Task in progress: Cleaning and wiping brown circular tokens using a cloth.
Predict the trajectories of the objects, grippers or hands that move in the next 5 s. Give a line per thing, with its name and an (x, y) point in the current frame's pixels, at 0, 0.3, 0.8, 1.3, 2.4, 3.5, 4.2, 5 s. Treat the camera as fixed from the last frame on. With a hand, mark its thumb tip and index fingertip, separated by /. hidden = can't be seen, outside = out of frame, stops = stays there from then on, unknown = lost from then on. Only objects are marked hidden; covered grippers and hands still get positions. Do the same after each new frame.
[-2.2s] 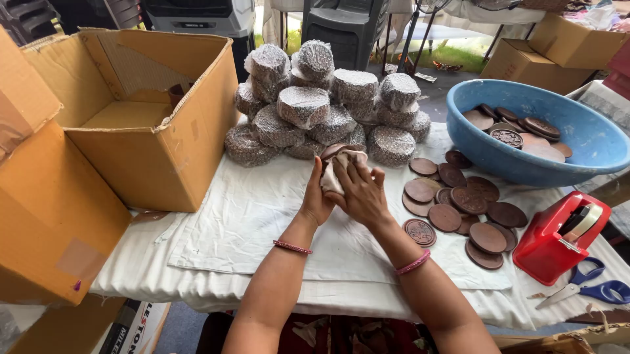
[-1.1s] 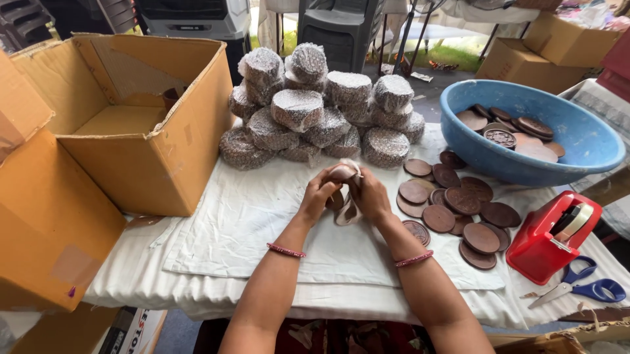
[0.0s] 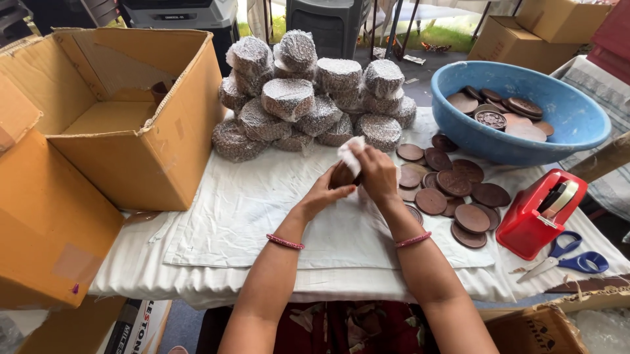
white wiping cloth: (352, 155) (328, 155) (340, 166) (340, 164) (339, 168) (351, 166) (321, 169) (348, 175)
round wooden coaster holder: (344, 176) (327, 177) (329, 177) (335, 181) (335, 184) (340, 180) (321, 160) (326, 161)
left hand: (353, 189)/(345, 160) (331, 177)/(331, 161) (334, 190)/(335, 157) (344, 186)/(334, 155) (347, 192)/(338, 162) (343, 171)/(343, 156) (293, 150)/(332, 151) (331, 162)/(312, 138)
right hand: (354, 161)/(353, 145) (340, 177)/(343, 137) (344, 167)/(342, 147) (347, 171)/(347, 152) (346, 171)/(339, 154) (358, 165)/(355, 152) (310, 208)/(315, 182) (362, 150)/(345, 172)

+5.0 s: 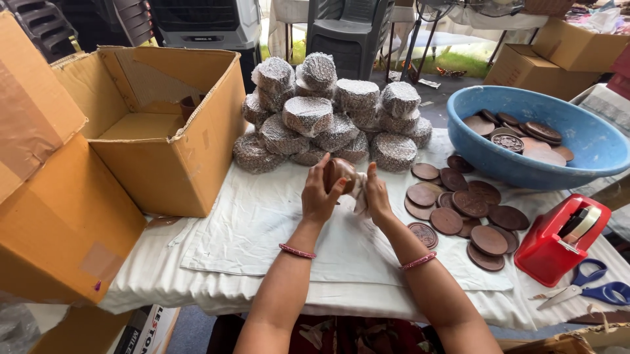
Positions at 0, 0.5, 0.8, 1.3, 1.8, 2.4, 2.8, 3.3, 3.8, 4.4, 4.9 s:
white wiping cloth: (359, 191) (353, 176) (337, 176) (351, 175) (357, 197) (337, 179) (349, 194) (344, 176) (351, 183) (343, 185) (351, 177)
round wooden coaster holder: (339, 176) (347, 173) (328, 178) (342, 183) (331, 177) (335, 193) (343, 179) (341, 185) (342, 185) (339, 190) (339, 191)
left hand: (344, 177)/(326, 154) (352, 175)/(334, 152) (313, 166)/(332, 167) (329, 169)/(346, 167) (324, 169)/(322, 153) (326, 168)/(343, 177) (345, 185)/(334, 153) (331, 174)/(333, 157) (343, 189)/(342, 161) (320, 166)/(333, 160) (337, 173)/(347, 167)
right hand: (373, 166)/(356, 188) (371, 173)/(341, 173) (333, 206)/(321, 188) (348, 185)/(346, 174) (363, 178)/(366, 180) (338, 194)/(336, 189) (341, 194)/(337, 193) (340, 183)/(341, 174) (349, 185)/(348, 173) (345, 199)/(342, 193) (343, 195)/(341, 189)

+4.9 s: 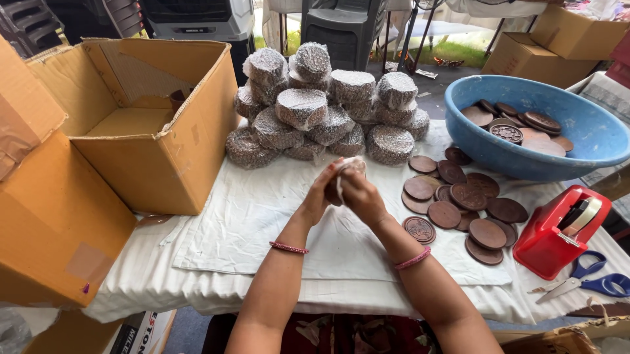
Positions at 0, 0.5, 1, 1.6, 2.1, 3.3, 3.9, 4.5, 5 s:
white wiping cloth: (348, 169) (353, 169) (344, 168) (355, 199) (350, 157) (347, 159) (341, 164) (350, 164) (357, 172)
round wooden coaster holder: (337, 184) (341, 178) (336, 181) (344, 181) (342, 181) (345, 171) (345, 167) (344, 164) (347, 169)
left hand: (334, 166)/(345, 160) (321, 165)/(330, 146) (322, 160)/(340, 156) (355, 188)/(346, 155) (354, 185)/(346, 158) (350, 175)/(338, 154) (339, 169)/(329, 149) (353, 179)/(334, 148) (349, 175)/(334, 153)
right hand: (341, 187)/(339, 182) (347, 180)/(349, 175) (341, 188)/(339, 179) (348, 187)/(344, 188) (359, 171)/(360, 155) (345, 178)/(340, 166) (339, 188)/(334, 180) (346, 179)/(352, 153) (344, 184)/(339, 164)

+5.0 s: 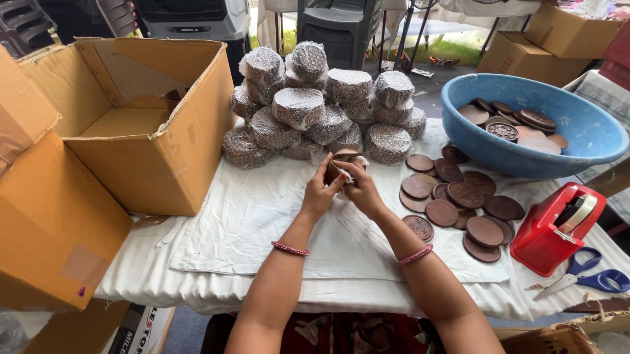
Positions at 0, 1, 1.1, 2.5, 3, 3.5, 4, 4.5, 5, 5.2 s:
white wiping cloth: (352, 171) (360, 161) (378, 164) (365, 160) (364, 166) (358, 188) (351, 183) (343, 159) (341, 171) (342, 168)
round wooden coaster holder: (343, 168) (340, 170) (346, 176) (352, 176) (353, 175) (347, 166) (325, 160) (339, 171) stops
left hand: (345, 175)/(330, 153) (338, 169)/(331, 154) (350, 175)/(343, 156) (357, 188)/(346, 157) (360, 191)/(351, 158) (335, 168)/(330, 151) (328, 167)/(321, 168) (337, 168)/(350, 163) (332, 165)/(347, 157) (331, 165)/(342, 161)
right hand: (340, 184)/(334, 163) (354, 171)/(349, 150) (357, 166)/(354, 141) (368, 169)/(379, 139) (372, 175)/(368, 148) (361, 161)/(356, 155) (361, 187)/(364, 165) (336, 177)/(336, 163) (330, 183)/(331, 160) (336, 179)/(332, 158)

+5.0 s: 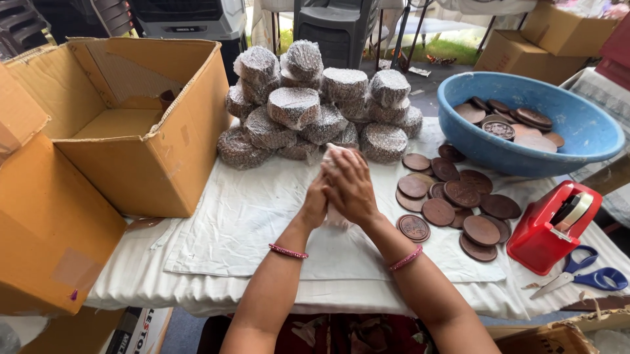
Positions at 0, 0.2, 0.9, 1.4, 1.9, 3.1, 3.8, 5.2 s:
white wiping cloth: (336, 172) (337, 169) (383, 179) (420, 175) (431, 185) (344, 159) (328, 179) (341, 178)
round wooden coaster holder: (332, 175) (333, 177) (286, 173) (284, 176) (284, 182) stops
carved brown round token: (462, 193) (462, 193) (462, 193) (460, 192) (458, 192) (325, 178) (319, 173) (325, 181)
left hand: (327, 167)/(342, 159) (326, 167)/(336, 162) (305, 180)/(302, 169) (331, 186)/(320, 167) (339, 188)/(329, 171) (308, 166)/(328, 154) (298, 167)/(322, 161) (311, 169)/(328, 159)
right hand: (325, 184)/(325, 161) (331, 180)/(326, 160) (395, 163)/(393, 164) (427, 170)/(448, 159) (439, 184)/(451, 181) (327, 191)/(333, 158) (328, 200)/(322, 181) (337, 189)/(332, 168)

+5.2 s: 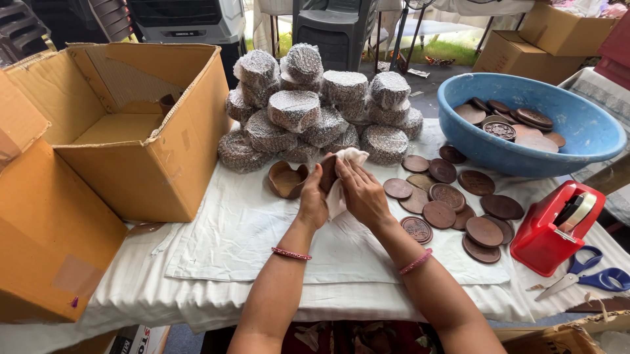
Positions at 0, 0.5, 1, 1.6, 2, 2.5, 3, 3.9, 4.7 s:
white wiping cloth: (345, 172) (337, 174) (341, 178) (344, 190) (336, 177) (339, 176) (336, 182) (337, 187) (343, 161)
left hand: (315, 164)/(332, 154) (314, 165)/(336, 160) (311, 161)/(328, 149) (312, 165)/(327, 156) (320, 166)/(342, 164) (317, 167)/(340, 162) (317, 166)/(335, 157) (300, 166)/(318, 161) (313, 164)/(337, 161)
right hand: (341, 183)/(336, 163) (331, 192)/(322, 175) (335, 190)/(331, 171) (346, 189)/(343, 170) (334, 191)/(335, 176) (337, 189)/(332, 171) (334, 189)/(328, 176) (339, 194)/(335, 185) (332, 193)/(327, 170)

